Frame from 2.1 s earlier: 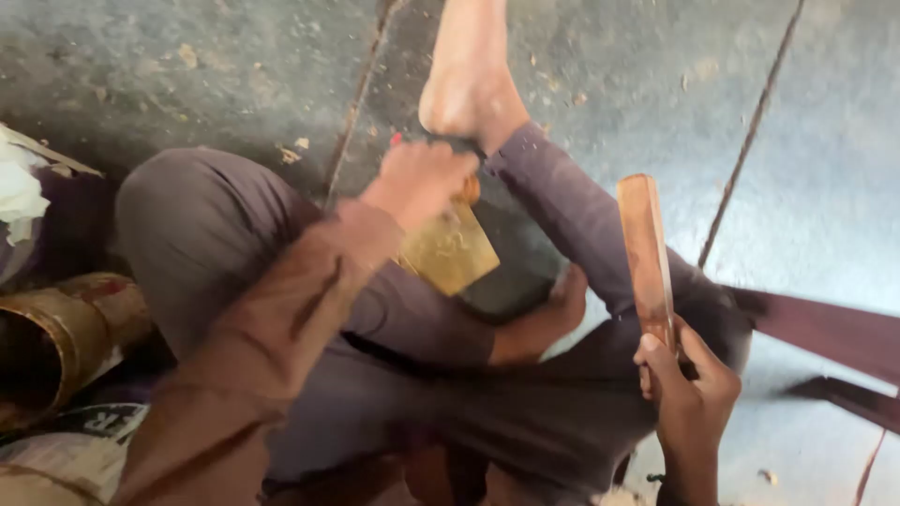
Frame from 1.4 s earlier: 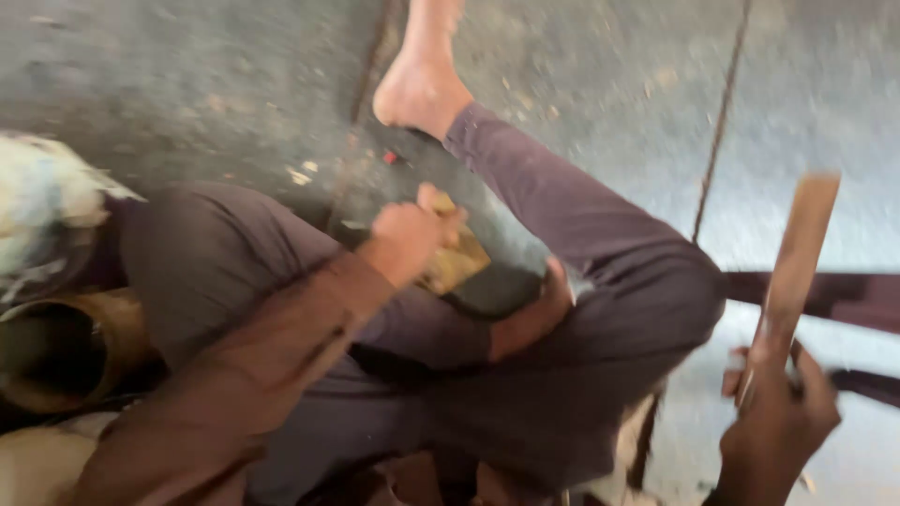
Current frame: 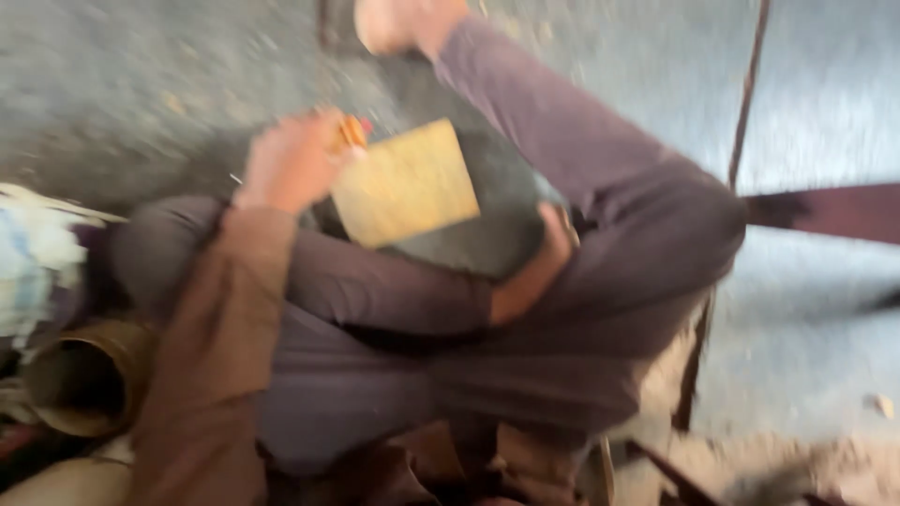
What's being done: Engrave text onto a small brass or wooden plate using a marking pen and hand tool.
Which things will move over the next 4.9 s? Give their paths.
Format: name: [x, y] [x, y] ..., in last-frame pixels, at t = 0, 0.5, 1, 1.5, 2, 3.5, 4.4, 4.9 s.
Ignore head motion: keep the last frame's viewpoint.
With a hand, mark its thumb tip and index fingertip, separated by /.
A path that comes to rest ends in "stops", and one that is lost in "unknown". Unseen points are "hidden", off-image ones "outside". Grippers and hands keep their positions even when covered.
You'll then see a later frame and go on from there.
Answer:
yellowish engraved wooden plate: [405, 184] [405, 184] [403, 180] [389, 141] [383, 160] [379, 185] [378, 176] [375, 175]
black marking pen: hidden hidden [556, 385] [601, 162] [549, 144] [521, 179] [448, 155] [438, 156]
left hand: [361, 152]/[344, 136] [344, 154]/[325, 127] [413, 239]/[389, 150] [406, 165]/[362, 115] [391, 120]/[385, 91] [381, 128]/[391, 114] [365, 212]/[337, 171] [369, 185]/[337, 164]

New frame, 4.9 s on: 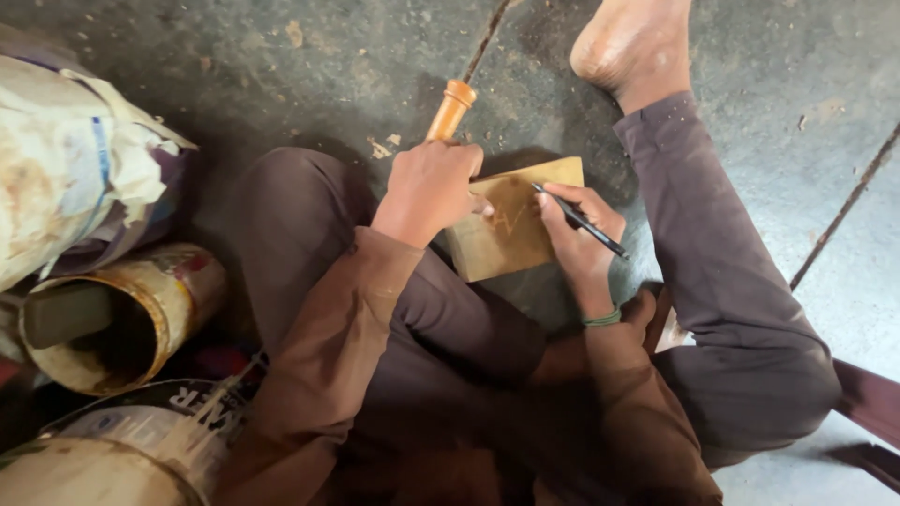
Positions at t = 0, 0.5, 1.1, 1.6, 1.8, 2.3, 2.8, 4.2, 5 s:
yellowish engraved wooden plate: [517, 219] [527, 225] [540, 216] [523, 203] [524, 199] [535, 190] [543, 175] [527, 210] [527, 210]
black marking pen: [581, 221] [640, 232] [703, 248] [612, 233] [608, 228] [591, 231] [605, 216] [591, 217] [598, 219]
left hand: [489, 211]/[465, 177] [503, 237]/[474, 179] [497, 244]/[522, 224] [497, 201]/[491, 167] [510, 251]/[500, 156] [496, 254]/[509, 147] [495, 238]/[515, 135] stops
right hand: [546, 197]/[549, 185] [608, 198]/[604, 189] [682, 207]/[674, 198] [582, 207]/[585, 194] [574, 207]/[575, 197] [555, 212]/[560, 201] [563, 208]/[563, 197] [552, 207]/[553, 195] [554, 204]/[559, 196]

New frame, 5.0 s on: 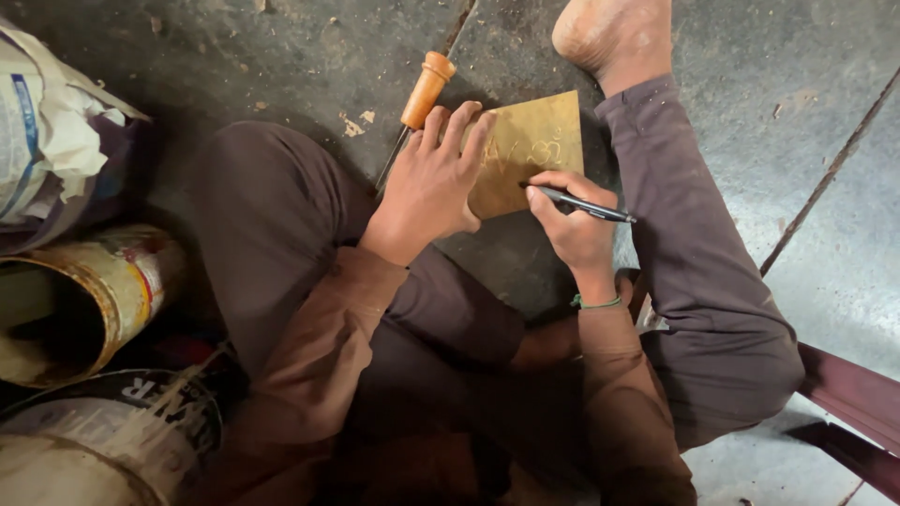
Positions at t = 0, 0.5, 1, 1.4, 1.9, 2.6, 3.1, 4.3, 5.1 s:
black marking pen: [578, 204] [588, 198] [559, 240] stops
left hand: [467, 224]/[488, 111] [469, 206]/[484, 116] [445, 239]/[469, 132] [454, 240]/[475, 140] [457, 233]/[474, 141] stops
right hand: [533, 187]/[539, 178] [540, 192]/[540, 186] [516, 226]/[522, 217] [519, 233]/[525, 222] stops

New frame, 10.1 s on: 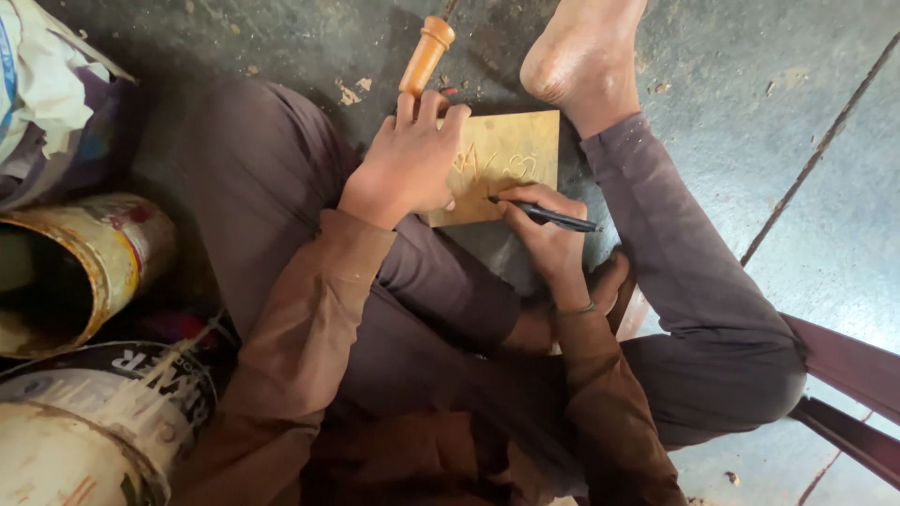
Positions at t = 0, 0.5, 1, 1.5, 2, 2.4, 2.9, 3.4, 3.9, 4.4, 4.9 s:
black marking pen: [543, 214] [545, 218] [548, 215] [547, 214] [556, 218] [560, 221] [540, 227] [533, 227] [545, 226] stops
right hand: [504, 209]/[507, 198] [504, 213]/[507, 199] [508, 206]/[511, 194] [506, 204]/[510, 192] [520, 205]/[519, 192] [529, 207]/[531, 195] [513, 211]/[520, 202] [506, 213]/[514, 201] [517, 208]/[525, 199] stops

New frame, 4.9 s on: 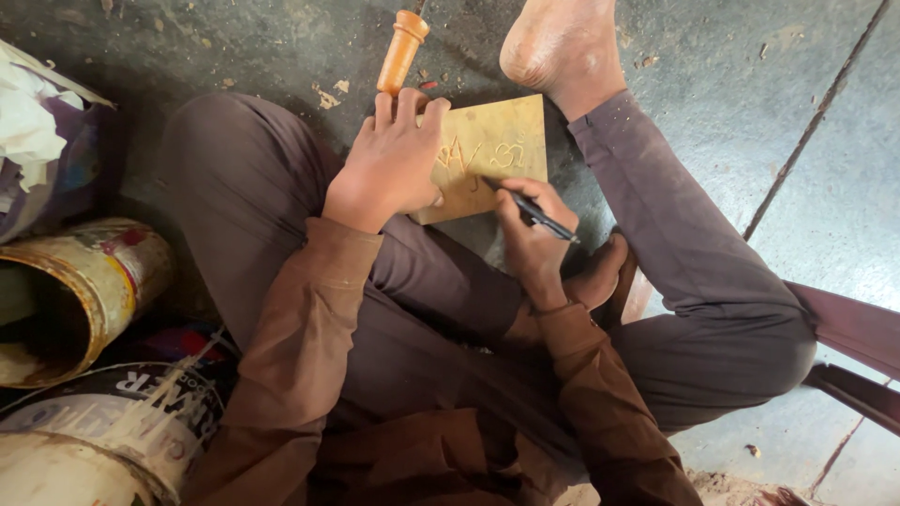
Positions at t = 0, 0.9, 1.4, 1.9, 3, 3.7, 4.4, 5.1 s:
black marking pen: [530, 209] [538, 210] [549, 205] [547, 208] [545, 216] [548, 214] [545, 215] [541, 220]

